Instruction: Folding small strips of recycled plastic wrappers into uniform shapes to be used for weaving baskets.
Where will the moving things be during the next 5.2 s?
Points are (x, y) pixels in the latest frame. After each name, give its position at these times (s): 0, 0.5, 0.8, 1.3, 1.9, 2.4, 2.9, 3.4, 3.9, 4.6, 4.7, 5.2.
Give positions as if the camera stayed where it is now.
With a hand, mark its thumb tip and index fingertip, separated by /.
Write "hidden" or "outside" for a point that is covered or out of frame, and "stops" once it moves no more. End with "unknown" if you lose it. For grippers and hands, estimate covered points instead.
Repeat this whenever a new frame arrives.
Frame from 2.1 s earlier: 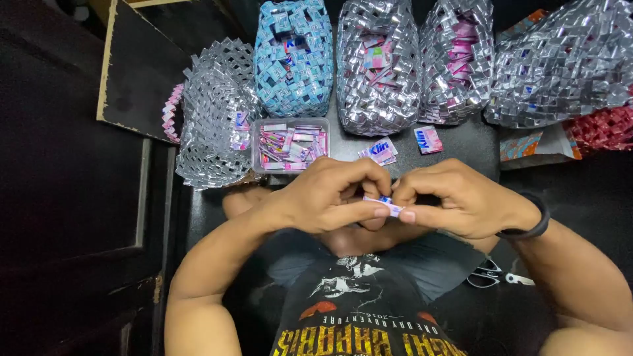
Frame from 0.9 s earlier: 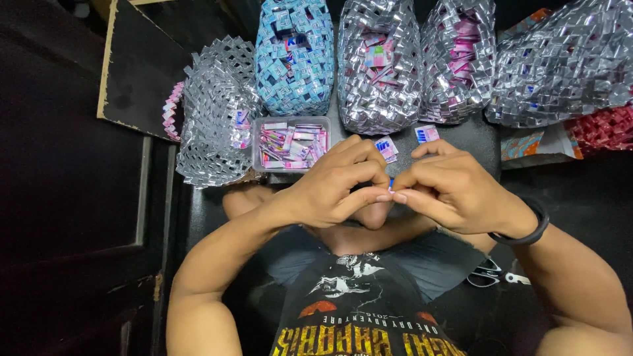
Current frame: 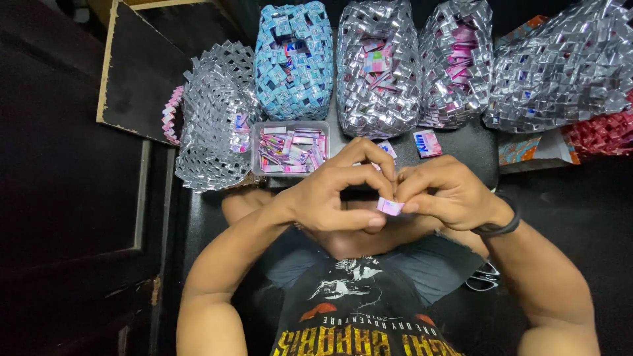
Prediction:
folded pink and blue wrapper strip: (390, 207) (382, 194) (387, 193) (382, 193) (391, 193) (390, 203) (389, 202) (391, 185) (374, 159) stops
left hand: (385, 225)/(393, 201) (387, 201)/(404, 157) (382, 203)/(396, 162) (385, 208)/(397, 164) (386, 193)/(391, 190) (380, 202)/(378, 206) (384, 199)/(382, 201) (378, 188)/(376, 167) (373, 168)/(374, 147) (372, 168)/(369, 145) stops
right hand: (402, 206)/(396, 208) (394, 205)/(393, 200) (404, 199)/(403, 200) (401, 198)/(394, 202) (402, 192)/(396, 201) (404, 198)/(398, 208) (401, 201)/(406, 211) (399, 187)/(397, 195) (384, 166)/(385, 161) (379, 166)/(385, 140) (379, 166)/(384, 147) (389, 163)/(387, 149)

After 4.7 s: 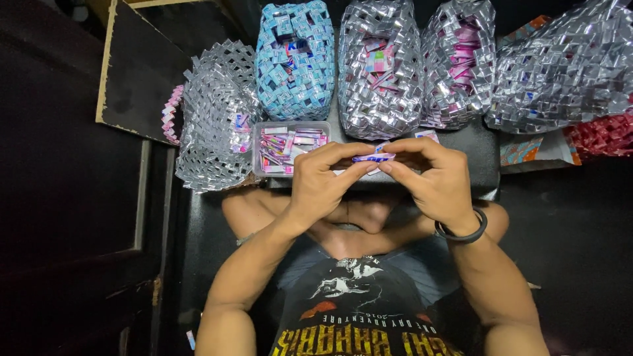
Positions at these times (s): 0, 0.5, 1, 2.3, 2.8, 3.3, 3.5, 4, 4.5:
folded pink and blue wrapper strip: (374, 157) (372, 159) (370, 162) (328, 154) (203, 118) hidden hidden hidden hidden
small pink Klin wrapper: (426, 135) (426, 135) (426, 135) (426, 135) (426, 135) (414, 142) (420, 142) (424, 141) (425, 137)
left hand: (372, 166)/(370, 148) (373, 165)/(370, 149) (372, 167)/(373, 150) (317, 160)/(314, 150) (196, 132)/(189, 124) (217, 135)/(220, 142) (251, 136)/(251, 130) (379, 165)/(371, 144) (378, 167)/(368, 143)
right hand: (381, 165)/(385, 146) (391, 162)/(388, 149) (384, 168)/(383, 155) (342, 154)/(343, 148) (361, 143)/(359, 144) (424, 140)/(427, 134) (422, 155)/(432, 142) (418, 160)/(432, 143) (384, 160)/(397, 148)

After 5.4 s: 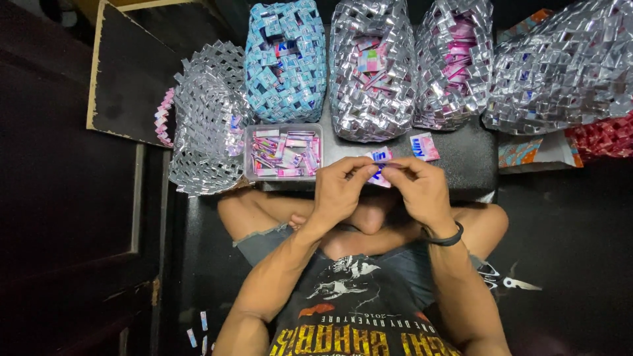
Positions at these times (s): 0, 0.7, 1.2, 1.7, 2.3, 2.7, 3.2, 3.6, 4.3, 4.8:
pink Klin wrapper: (380, 168) (378, 151) (367, 143) (381, 145) (379, 153) (381, 158) stops
left hand: (376, 170)/(374, 166) (367, 161)/(364, 161) (374, 158)/(358, 171) (382, 171)/(373, 165) (378, 172)/(374, 166) (381, 175)/(374, 167) (378, 178)/(372, 179) (382, 180)/(371, 186) (376, 183)/(367, 183) (377, 173)/(375, 164)
right hand: (383, 172)/(386, 167) (375, 157)/(387, 154) (388, 156)/(393, 154) (388, 164)/(391, 164) (385, 169)/(389, 167) (387, 171)/(393, 172) (388, 176)/(391, 174) (387, 177)/(392, 175) (388, 177)/(392, 164) (387, 177)/(393, 166)

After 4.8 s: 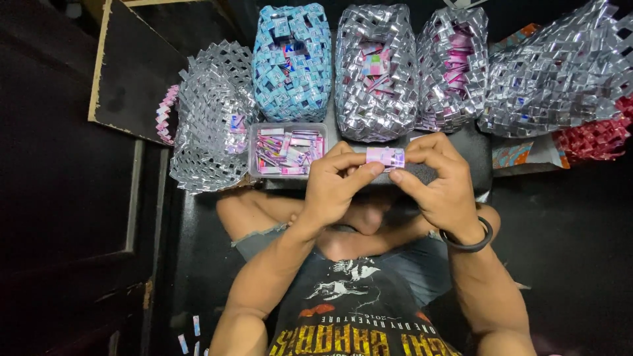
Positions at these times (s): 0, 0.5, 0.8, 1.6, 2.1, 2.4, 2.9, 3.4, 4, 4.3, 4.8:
pink Klin wrapper: (385, 158) (384, 152) (385, 153) (386, 146) (385, 162) (370, 158) (384, 146) (388, 148) (392, 156) stops
left hand: (381, 169)/(378, 160) (385, 170)/(379, 159) (385, 170)/(379, 162) (374, 154)/(377, 151) (383, 174)/(378, 174) (386, 164)/(385, 136) (379, 161)/(373, 155) (382, 166)/(378, 162) (384, 170)/(380, 173) (385, 173)/(382, 174) (388, 176)/(381, 172)
right hand: (390, 174)/(397, 163) (396, 161)/(398, 162) (399, 158)/(398, 161) (398, 155)/(397, 163) (386, 179)/(380, 150) (390, 172)/(389, 168) (383, 169)/(392, 152) (391, 162)/(397, 155) (393, 169)/(399, 161) (392, 170)/(401, 163) (394, 172)/(405, 165)

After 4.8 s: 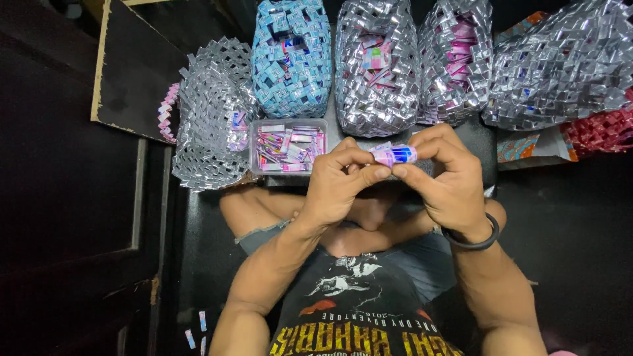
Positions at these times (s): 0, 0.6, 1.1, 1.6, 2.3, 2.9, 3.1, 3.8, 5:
pink Klin wrapper: (395, 155) (395, 155) (395, 156) (391, 154) (385, 145) (383, 179) (387, 181) (399, 173) (385, 146)
left hand: (387, 174)/(380, 169) (384, 172)/(380, 173) (387, 172)/(385, 173) (391, 173)/(382, 163) (365, 151)/(377, 147) (371, 171)/(383, 173) (373, 174)/(384, 175) (391, 181)/(389, 174) (383, 154)/(374, 135)
right hand: (393, 169)/(405, 162) (393, 166)/(405, 159) (394, 168)/(404, 158) (391, 169)/(405, 159) (380, 175)/(387, 164) (386, 180)/(392, 157) (394, 176)/(395, 164) (412, 181)/(416, 181) (402, 148)/(409, 133)

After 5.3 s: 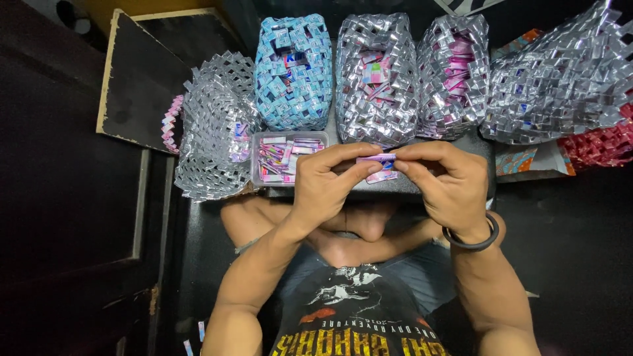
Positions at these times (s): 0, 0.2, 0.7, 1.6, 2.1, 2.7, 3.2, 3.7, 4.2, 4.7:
pink Klin wrapper: (377, 159) (385, 159) (389, 158) (384, 157) (400, 186) (405, 214) (408, 203) (400, 215) (399, 227) (402, 214)
left hand: (379, 166)/(375, 149) (380, 166)/(377, 153) (380, 164)/(376, 154) (380, 164)/(374, 155) (388, 178)/(381, 177) (394, 191)/(391, 203) (405, 202)/(412, 180) (391, 211)/(392, 201) (393, 239)/(397, 209) (396, 215)/(396, 204)
right hand: (398, 160)/(402, 153) (390, 163)/(393, 159) (393, 164)/(399, 154) (404, 155)/(404, 154) (408, 193)/(404, 166) (431, 207)/(426, 213) (423, 198)/(417, 202) (421, 208)/(419, 211) (418, 237)/(406, 228) (423, 214)/(422, 219)

